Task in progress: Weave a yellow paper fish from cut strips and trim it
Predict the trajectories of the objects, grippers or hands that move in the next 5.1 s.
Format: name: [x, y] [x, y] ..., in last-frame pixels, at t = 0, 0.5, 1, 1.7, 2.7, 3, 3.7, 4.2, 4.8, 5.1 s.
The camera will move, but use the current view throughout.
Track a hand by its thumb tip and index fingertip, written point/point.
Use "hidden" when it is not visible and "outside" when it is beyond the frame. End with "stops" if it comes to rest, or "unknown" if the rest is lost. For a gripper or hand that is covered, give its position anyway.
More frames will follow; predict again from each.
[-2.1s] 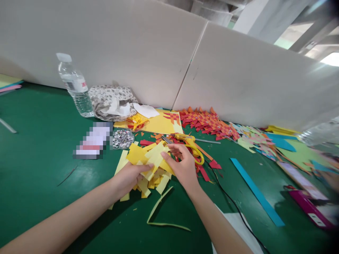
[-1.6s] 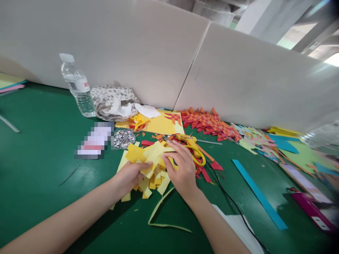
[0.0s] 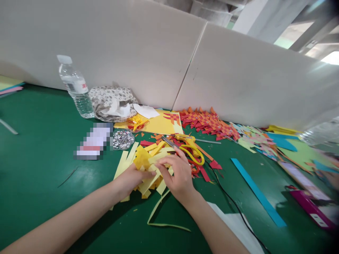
yellow woven paper strip fish: [148, 164] [144, 165] [148, 158] [148, 158] [147, 159] [152, 163] [158, 160] [156, 159] [152, 155] [153, 155]
left hand: [157, 173]/[157, 163] [158, 174]/[159, 164] [154, 164]/[155, 152] [153, 164]/[155, 152] [157, 167]/[157, 155] [156, 179]/[161, 166] [154, 175]/[160, 162] [160, 174]/[158, 161] [158, 168]/[152, 158] [157, 170]/[153, 157]
right hand: [158, 165]/[159, 164] [144, 192]/[146, 165] [188, 151]/[185, 146] [160, 170]/[156, 159] [159, 159]/[160, 159] [154, 163]/[159, 158] [163, 155]/[167, 158] [161, 159]/[166, 157] [160, 158]/[163, 147] [162, 158]/[167, 146]

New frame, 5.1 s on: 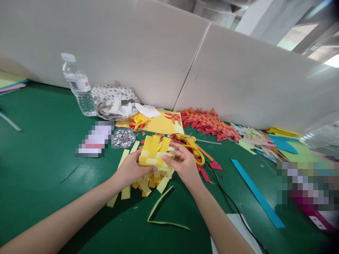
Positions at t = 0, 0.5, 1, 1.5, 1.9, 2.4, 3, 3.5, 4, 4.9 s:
yellow woven paper strip fish: [154, 154] [156, 158] [161, 158] [162, 160] [163, 161] [164, 161] [163, 162] [163, 163] [163, 167] [160, 163]
left hand: [159, 169]/[154, 156] [158, 174]/[157, 161] [162, 170]/[159, 157] [161, 166]/[156, 157] [158, 162]/[155, 156] [159, 161]/[157, 149] [160, 160]/[156, 147] [158, 158]/[156, 151] [157, 160]/[150, 169] [160, 167]/[160, 162]
right hand: [164, 157]/[168, 145] [161, 162]/[163, 149] [163, 157]/[167, 150] [163, 152]/[162, 148] [162, 155]/[160, 153] [164, 152]/[160, 151] [164, 153]/[161, 151] [165, 151]/[162, 151] [158, 157]/[158, 160] [164, 156]/[166, 155]

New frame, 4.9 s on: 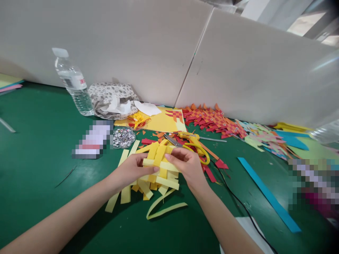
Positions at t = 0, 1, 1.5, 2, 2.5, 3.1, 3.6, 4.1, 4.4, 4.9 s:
yellow woven paper strip fish: [161, 164] [155, 158] [155, 157] [150, 166] [150, 163] [148, 158] [150, 157] [156, 158] [158, 164] [159, 172]
left hand: [161, 169]/[161, 162] [148, 148]/[151, 148] [153, 153]/[154, 152] [155, 157]/[155, 153] [153, 155]/[152, 152] [149, 148]/[146, 147] [149, 148]/[145, 147] [154, 155]/[152, 152] [156, 160]/[153, 156] [160, 169]/[157, 166]
right hand: [166, 156]/[168, 155] [163, 160]/[165, 154] [166, 158]/[169, 153] [159, 165]/[159, 159] [161, 160]/[164, 151] [160, 160]/[166, 146] [163, 156]/[170, 145] [166, 153]/[172, 142] [166, 156]/[172, 141] [161, 161]/[167, 144]

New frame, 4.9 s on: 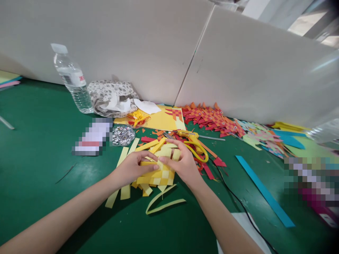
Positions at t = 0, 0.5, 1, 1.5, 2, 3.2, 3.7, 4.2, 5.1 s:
yellow woven paper strip fish: [159, 169] [158, 174] [154, 167] [153, 171] [152, 173] [153, 167] [160, 164] [161, 164] [160, 167]
left hand: [159, 166]/[157, 163] [160, 171]/[158, 168] [159, 167]/[154, 167] [159, 167]/[150, 170] [159, 167]/[146, 171] [157, 163]/[158, 157] [156, 164]/[154, 163] [159, 168]/[155, 160] [156, 176]/[155, 160]
right hand: [160, 158]/[166, 142] [158, 162]/[163, 143] [164, 156]/[170, 141] [160, 160]/[165, 146] [158, 161]/[164, 147] [160, 158]/[163, 149] [163, 157]/[168, 145] [164, 154]/[170, 144] [158, 162]/[164, 145]

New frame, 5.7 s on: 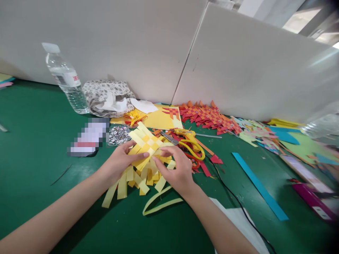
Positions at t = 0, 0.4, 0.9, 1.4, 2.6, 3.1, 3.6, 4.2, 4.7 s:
yellow woven paper strip fish: [148, 147] [146, 149] [146, 153] [148, 152] [159, 164] stops
left hand: [150, 154]/[147, 145] [152, 159]/[147, 152] [153, 161]/[152, 150] [156, 167]/[153, 154] [155, 160]/[152, 163] [155, 162]/[153, 164] [155, 160]/[153, 164] [156, 163]/[155, 166] [157, 166]/[154, 168]
right hand: [158, 159]/[160, 150] [158, 158]/[158, 152] [160, 159]/[154, 156] [157, 155]/[166, 140] [158, 154]/[166, 138] [158, 154]/[166, 138] [158, 155]/[165, 139] [156, 157]/[163, 140] [156, 159]/[162, 141]

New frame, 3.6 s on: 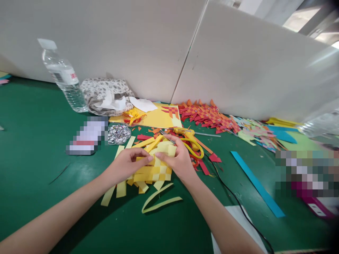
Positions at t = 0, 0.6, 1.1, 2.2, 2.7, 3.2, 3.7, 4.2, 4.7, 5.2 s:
yellow woven paper strip fish: [157, 166] [157, 165] [158, 165] [150, 165] [149, 166] [145, 165] [144, 165] [144, 167] stops
left hand: [154, 159]/[152, 162] [155, 161]/[154, 164] [156, 164]/[153, 166] [151, 163]/[137, 167] [153, 164]/[138, 169] [149, 153]/[147, 150] [148, 152]/[147, 150] [148, 151]/[146, 150] [148, 149]/[145, 149] [149, 153]/[146, 153]
right hand: [157, 153]/[165, 137] [155, 155]/[162, 138] [155, 157]/[161, 139] [154, 157]/[159, 140] [156, 154]/[161, 142] [153, 158]/[155, 151] [153, 159]/[156, 153] [153, 159]/[154, 152] [153, 159]/[153, 154] [152, 157]/[154, 150]

